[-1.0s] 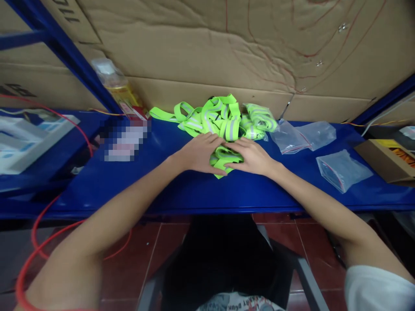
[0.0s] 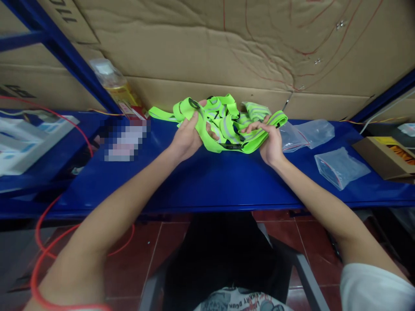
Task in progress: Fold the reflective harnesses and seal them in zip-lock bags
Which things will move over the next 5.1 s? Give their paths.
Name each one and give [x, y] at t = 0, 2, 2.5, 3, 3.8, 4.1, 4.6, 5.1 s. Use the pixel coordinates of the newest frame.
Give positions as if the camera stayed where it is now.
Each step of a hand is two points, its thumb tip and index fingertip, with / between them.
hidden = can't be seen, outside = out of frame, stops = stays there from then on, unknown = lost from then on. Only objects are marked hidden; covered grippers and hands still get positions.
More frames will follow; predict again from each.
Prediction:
neon green reflective harness: [228, 132] [226, 150] [225, 152] [225, 152] [224, 152] [223, 152] [220, 150] [219, 159]
left hand: [200, 109]/[212, 109] [232, 159]/[222, 166] [230, 158]/[230, 160] [232, 158]/[220, 158] [218, 162]/[214, 162] [222, 166]/[213, 166] [222, 155]/[204, 164] [227, 150]/[231, 141]
right hand: [263, 119]/[250, 121] [246, 134]/[233, 137] [230, 162]/[225, 157] [225, 160]/[223, 155] [224, 175]/[220, 165] [227, 185]/[225, 170] [229, 173]/[215, 160] [223, 185]/[211, 175]

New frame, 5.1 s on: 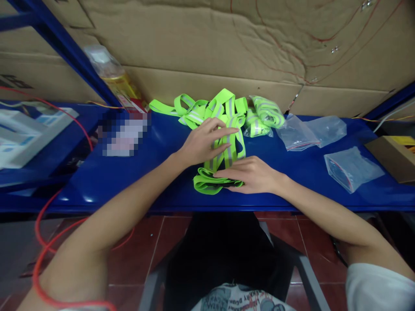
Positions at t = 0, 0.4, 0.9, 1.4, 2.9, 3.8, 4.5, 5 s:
left hand: [231, 147]/[235, 138] [232, 145]/[234, 150] [226, 151]/[235, 154] [222, 187]/[222, 169] [222, 182]/[217, 180] [225, 189]/[222, 187] [225, 191]/[223, 187] [225, 187]/[231, 177]
right hand: [226, 184]/[214, 174] [222, 195]/[212, 186] [225, 187]/[217, 176] [226, 186]/[223, 174] [243, 149]/[234, 145] [241, 148]/[234, 150] [248, 151]/[246, 147] [246, 145]/[246, 144]

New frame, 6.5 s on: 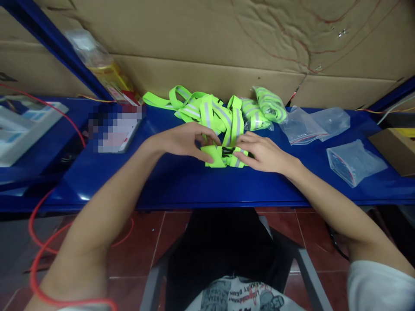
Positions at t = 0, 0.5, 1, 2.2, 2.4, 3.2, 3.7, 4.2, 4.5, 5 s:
neon green reflective harness: [226, 150] [225, 145] [227, 144] [229, 161] [230, 161] [228, 158] [232, 154] [232, 153] stops
left hand: [213, 162]/[219, 150] [216, 151]/[219, 143] [218, 163]/[217, 149] [221, 162]/[224, 160] [222, 155]/[224, 153] [227, 144]/[216, 139] [225, 154]/[224, 142] [225, 150]/[227, 140] [227, 149]/[226, 140] [228, 159]/[229, 145]
right hand: [234, 155]/[239, 159] [232, 155]/[238, 148] [235, 156]/[235, 145] [239, 174]/[239, 159] [244, 172]/[242, 163] [237, 160]/[239, 163] [238, 151]/[240, 147] [238, 146]/[239, 142] [238, 152]/[237, 145] [238, 158]/[233, 142]

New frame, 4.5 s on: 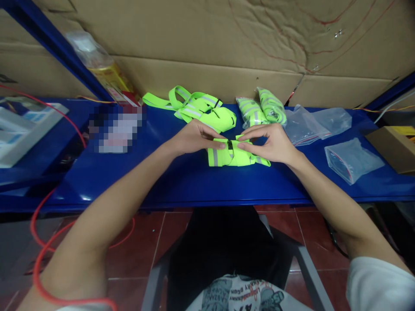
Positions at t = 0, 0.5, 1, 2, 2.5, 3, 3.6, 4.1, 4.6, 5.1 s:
neon green reflective harness: [233, 153] [232, 150] [230, 153] [308, 116] [286, 103] [250, 132] [246, 139] [238, 148] [241, 144] [242, 144]
clear zip-lock bag: [305, 126] [305, 126] [305, 126] [300, 132] [258, 105] [207, 106] [212, 107] [221, 106] [226, 88] [227, 86]
left hand: [227, 148]/[226, 140] [228, 158]/[229, 145] [233, 160]/[231, 147] [231, 139]/[230, 142] [241, 148]/[238, 128] [212, 120]/[184, 90] [222, 132]/[223, 124] [213, 130]/[227, 123] [220, 134]/[240, 124] [223, 136]/[239, 125]
right hand: [237, 151]/[237, 144] [238, 157]/[232, 141] [229, 166]/[231, 139] [307, 100]/[313, 109] [302, 84]/[281, 98] [250, 116]/[251, 137] [243, 119]/[235, 136] [235, 132]/[231, 150] [236, 126]/[230, 140] [242, 121]/[236, 133]

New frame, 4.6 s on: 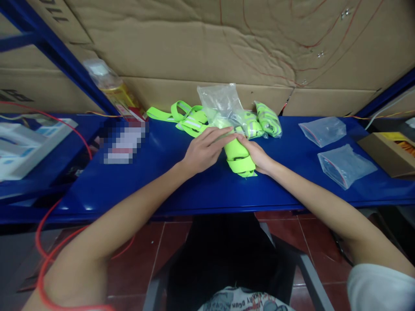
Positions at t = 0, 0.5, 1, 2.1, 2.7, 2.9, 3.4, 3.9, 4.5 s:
neon green reflective harness: [238, 153] [239, 153] [240, 153] [238, 148] [235, 138] [237, 139] [236, 139] [233, 135] [232, 131]
clear zip-lock bag: [221, 108] [220, 106] [226, 117] [230, 128] [230, 125] [230, 124] [230, 124] [229, 125] [232, 129]
left hand: [218, 143]/[237, 134] [222, 145]/[235, 135] [228, 148]/[238, 136] [233, 162]/[243, 149] [230, 152]/[233, 130] [225, 146]/[237, 133] [233, 155]/[233, 134] [227, 143]/[229, 134] [230, 148]/[228, 145]
right hand: [233, 137]/[229, 149] [238, 132]/[233, 143] [241, 130]/[238, 139] [242, 137]/[243, 124] [236, 140]/[243, 117] [235, 142]/[245, 115] [235, 141]/[239, 120] [235, 137]/[236, 120] [231, 147]/[233, 132]

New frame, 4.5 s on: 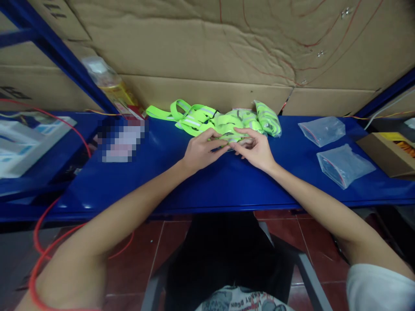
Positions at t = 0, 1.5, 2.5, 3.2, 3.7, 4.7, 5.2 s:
neon green reflective harness: [231, 130] [228, 132] [228, 132] [230, 139] [237, 162] [227, 173] [226, 173]
clear zip-lock bag: [231, 128] [228, 132] [228, 132] [230, 135] [237, 162] [226, 170] [225, 171]
left hand: [229, 147]/[227, 144] [226, 152]/[234, 146] [221, 140]/[223, 128] [201, 131]/[230, 133] [232, 146]/[232, 142] [230, 140]/[225, 148] [230, 139]/[223, 148]
right hand: [230, 146]/[232, 130] [241, 147]/[236, 144] [242, 145]/[235, 143] [251, 125]/[251, 128] [242, 140]/[237, 128] [238, 151]/[251, 156] [240, 152]/[243, 160]

